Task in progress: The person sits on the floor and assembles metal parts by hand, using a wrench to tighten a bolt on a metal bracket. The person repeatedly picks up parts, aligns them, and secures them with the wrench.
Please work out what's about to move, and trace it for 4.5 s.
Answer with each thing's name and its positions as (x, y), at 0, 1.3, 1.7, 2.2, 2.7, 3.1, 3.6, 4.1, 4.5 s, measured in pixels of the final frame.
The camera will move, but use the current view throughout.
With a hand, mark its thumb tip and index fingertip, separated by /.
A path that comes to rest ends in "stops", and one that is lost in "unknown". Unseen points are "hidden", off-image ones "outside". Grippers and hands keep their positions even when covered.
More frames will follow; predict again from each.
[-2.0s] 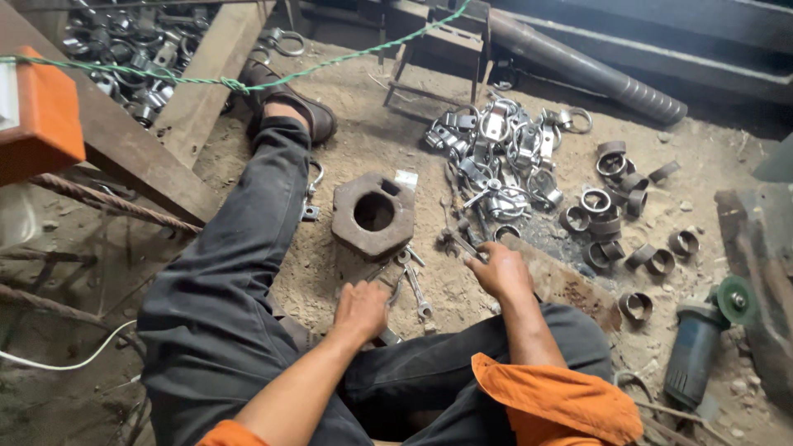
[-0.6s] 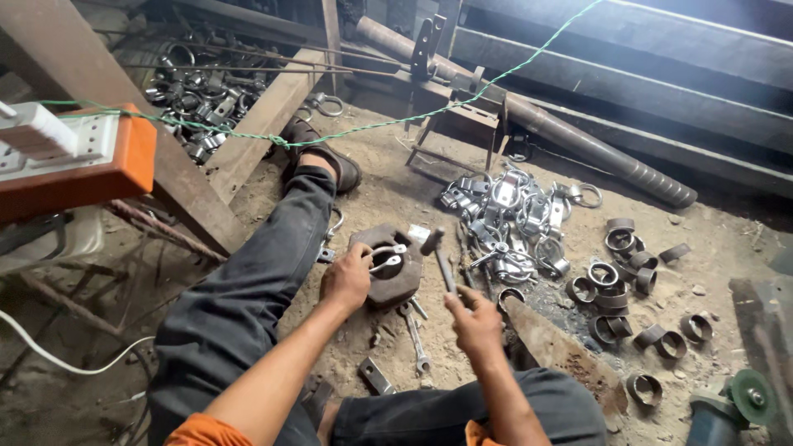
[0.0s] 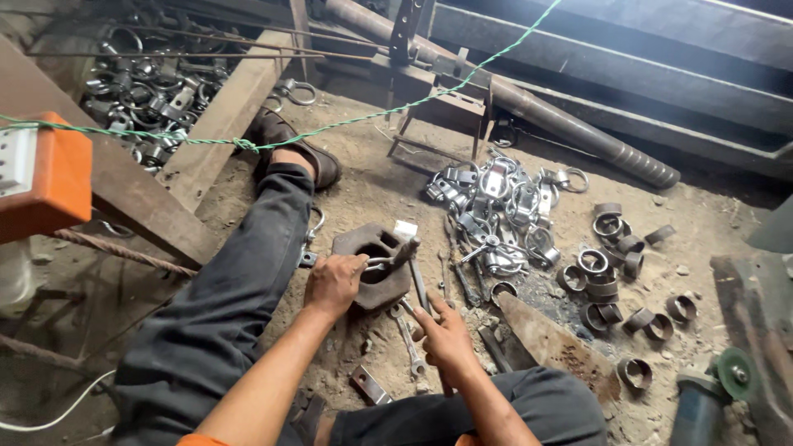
metal hammer: (421, 291) (438, 304) (498, 301) (474, 297) (466, 294) (457, 297) (418, 304) (512, 287) (469, 292)
left hand: (363, 264)/(366, 258) (373, 274)/(376, 273) (369, 275)/(371, 272) (365, 269)/(367, 268) (354, 266)/(362, 267) (362, 266)/(366, 264) (367, 273)/(368, 276) (372, 274)/(372, 276) (362, 271)/(361, 272)
right hand: (418, 311)/(425, 291) (437, 319)/(427, 341) (495, 316)/(468, 325) (472, 300)/(457, 325) (465, 300)/(453, 324) (457, 303)/(444, 327) (423, 312)/(417, 334) (486, 303)/(463, 316) (467, 304)/(453, 328)

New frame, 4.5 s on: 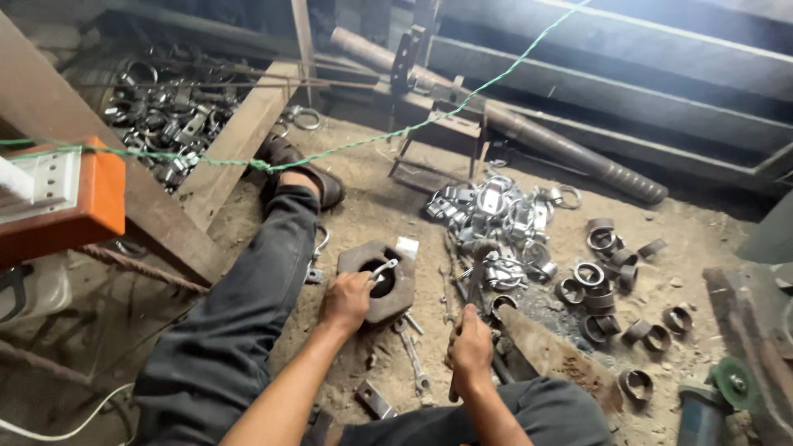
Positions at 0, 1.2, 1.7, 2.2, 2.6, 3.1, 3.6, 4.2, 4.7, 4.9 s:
metal hammer: (472, 297) (435, 291) (443, 303) (466, 304) (455, 309) (469, 335) (483, 377) stops
U-shaped steel clamp ring: (378, 271) (384, 262) (384, 284) (380, 281) (371, 264) (374, 307) (392, 338) (400, 329) (402, 326) (404, 338)
left hand: (369, 281)/(368, 282) (351, 279)/(353, 273) (374, 288)/(376, 282) (375, 290)/(374, 288) (359, 267)/(363, 265) (346, 307)/(363, 307) (363, 340)/(380, 339) (380, 349)/(392, 340) (388, 352)/(379, 315) (400, 367)/(392, 345)
right hand: (471, 309)/(458, 333) (433, 331)/(431, 323) (450, 317)/(440, 338) (468, 303)/(456, 328) (446, 310)/(445, 327) (460, 333)/(481, 336) (414, 352)/(403, 345) (420, 332)/(408, 332) (419, 330)/(409, 331) (413, 331)/(406, 338)

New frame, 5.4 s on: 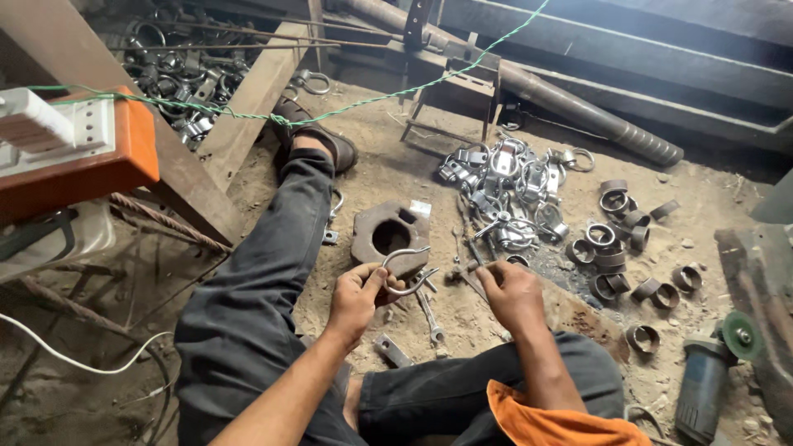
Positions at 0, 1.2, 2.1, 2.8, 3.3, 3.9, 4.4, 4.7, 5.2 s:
metal hammer: (481, 291) (500, 286) (478, 266) (503, 316) stops
U-shaped steel clamp ring: (404, 271) (400, 243) (396, 232) (423, 265) (391, 272) (386, 267) (382, 269) (399, 286) (400, 304)
flat metal bracket with hole: (393, 352) (393, 352) (393, 352) (393, 352) (393, 352) (399, 353) (430, 304) (450, 264) (442, 272)
left hand: (383, 269)/(394, 274) (389, 244)/(390, 244) (383, 232)/(388, 235) (403, 271)/(415, 273) (375, 259)/(387, 263) (366, 249)/(379, 254) (362, 252)/(376, 257) (389, 271)/(396, 273) (395, 275)/(408, 280)
right hand: (474, 275)/(482, 273) (502, 265)/(492, 264) (480, 282)/(486, 279) (453, 276)/(442, 265) (427, 289)/(423, 283) (411, 371)/(421, 354) (423, 310)/(427, 305) (441, 275)/(438, 260) (431, 286)/(422, 267)

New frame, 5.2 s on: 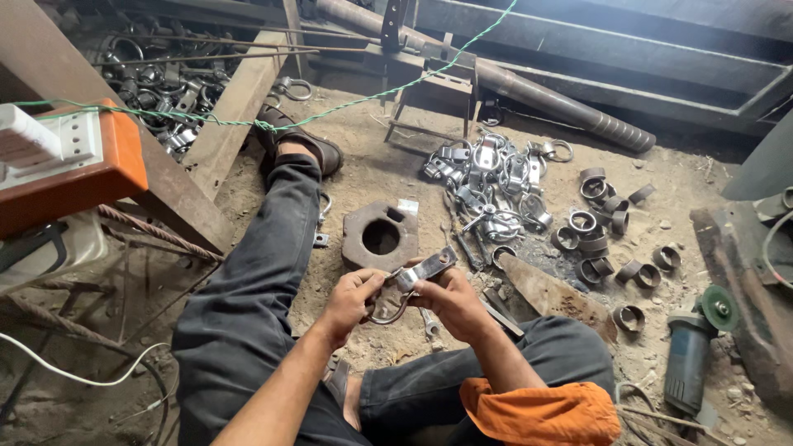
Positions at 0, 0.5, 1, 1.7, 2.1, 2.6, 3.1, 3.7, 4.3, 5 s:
metal hammer: (493, 311) (493, 311) (467, 290) (494, 304) (496, 304) stops
U-shaped steel clamp ring: (388, 304) (397, 327) (385, 291) (383, 280) (381, 278) (383, 281) (384, 283) (395, 301) (394, 312) (397, 307)
flat metal bracket with hole: (426, 269) (421, 278) (381, 234) (371, 219) (364, 213) (368, 217) (370, 217) (392, 233) (391, 254) (400, 265)
left hand: (381, 275)/(395, 280) (405, 302)/(405, 302) (375, 259)/(387, 266) (368, 248)/(381, 260) (363, 243)/(380, 256) (366, 246)/(382, 261) (365, 247)/(380, 263) (379, 260)/(397, 278) (382, 276)/(398, 287) unknown
right hand: (417, 284)/(408, 266) (409, 303)/(405, 287) (454, 295)/(458, 273) (462, 290)/(466, 270) (447, 262)/(451, 260) (430, 273)/(431, 267) (423, 282)/(423, 274) (440, 275)/(445, 265) (420, 294)/(427, 285) (435, 291)/(433, 275)

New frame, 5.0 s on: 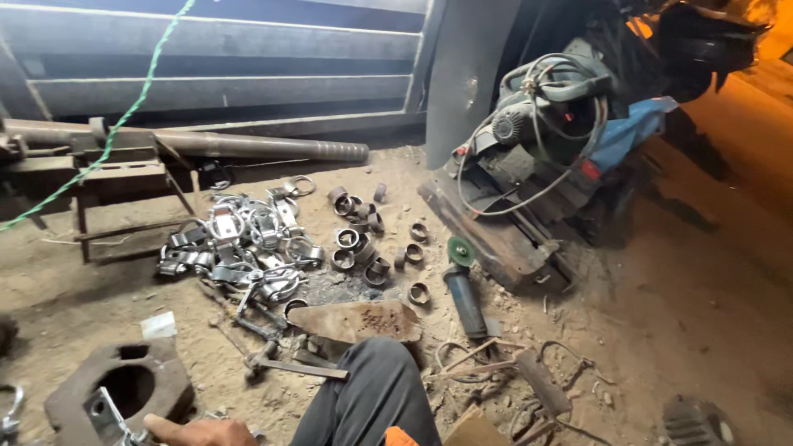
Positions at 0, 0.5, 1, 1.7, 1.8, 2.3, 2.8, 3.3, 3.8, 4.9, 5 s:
flat metal bracket with hole: (137, 422) (153, 422) outside outside outside outside (96, 444) (107, 437) (115, 435) (107, 438) (103, 436)
steel bolt: hidden hidden (146, 445) outside outside outside outside outside stops
small hex nut: hidden hidden hidden (192, 409) (196, 404) (188, 406) outside outside outside outside outside
right hand: (203, 417)/(191, 400) (180, 425)/(160, 414) outside (200, 393)/(195, 396) (204, 386)/(196, 395) (201, 398)/(184, 393) outside/(149, 395) outside/(143, 410) outside outside/(161, 444) outside

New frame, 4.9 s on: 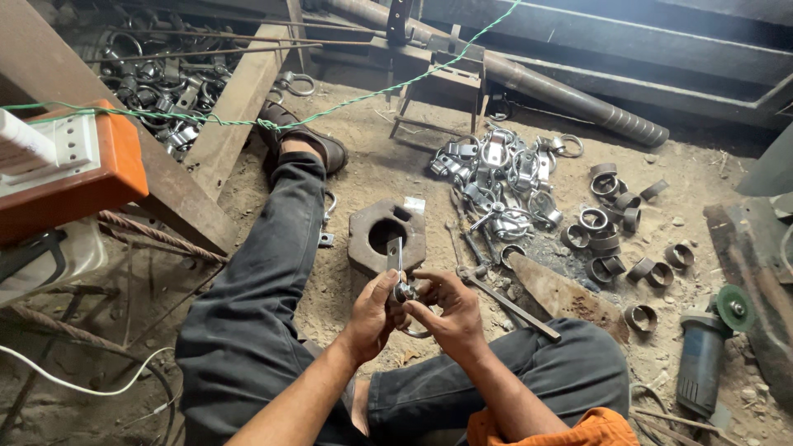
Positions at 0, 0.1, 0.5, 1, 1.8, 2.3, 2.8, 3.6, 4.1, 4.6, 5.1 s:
U-shaped steel clamp ring: (416, 318) (416, 317) (415, 316) (411, 312) (411, 314) (410, 310) (398, 305) (391, 302) (394, 319) (395, 342) (395, 352)
flat metal bracket with hole: (395, 260) (395, 258) (394, 258) (395, 259) (396, 259) (395, 258) (377, 253) (369, 249) (385, 257) (409, 280) (423, 295)
steel bolt: (404, 291) (404, 290) (403, 290) (408, 290) (410, 291) (412, 289) (397, 283) (389, 281) (390, 291) (399, 308) (409, 319)
small hex nut: (408, 292) (406, 291) (405, 291) (412, 290) (414, 292) (415, 290) (401, 283) (393, 280) (394, 291) (404, 311) (414, 319)
left hand: (390, 272)/(404, 287) (391, 270)/(400, 287) (392, 270)/(401, 286) (399, 275)/(409, 282) (402, 275)/(408, 283) (402, 274)/(406, 282) (384, 266)/(394, 274) (376, 263)/(387, 271) (376, 266)/(385, 286) (395, 281)/(394, 309) (408, 295)/(415, 323)
right hand: (409, 307)/(416, 287) (408, 306)/(417, 296) (407, 303)/(421, 297) (415, 293)/(416, 292) (417, 297)/(413, 284) (418, 297)/(417, 282) (436, 327)/(445, 313) (445, 317)/(443, 321) (435, 299)/(432, 314) (434, 310)/(435, 306) (445, 310)/(453, 295)

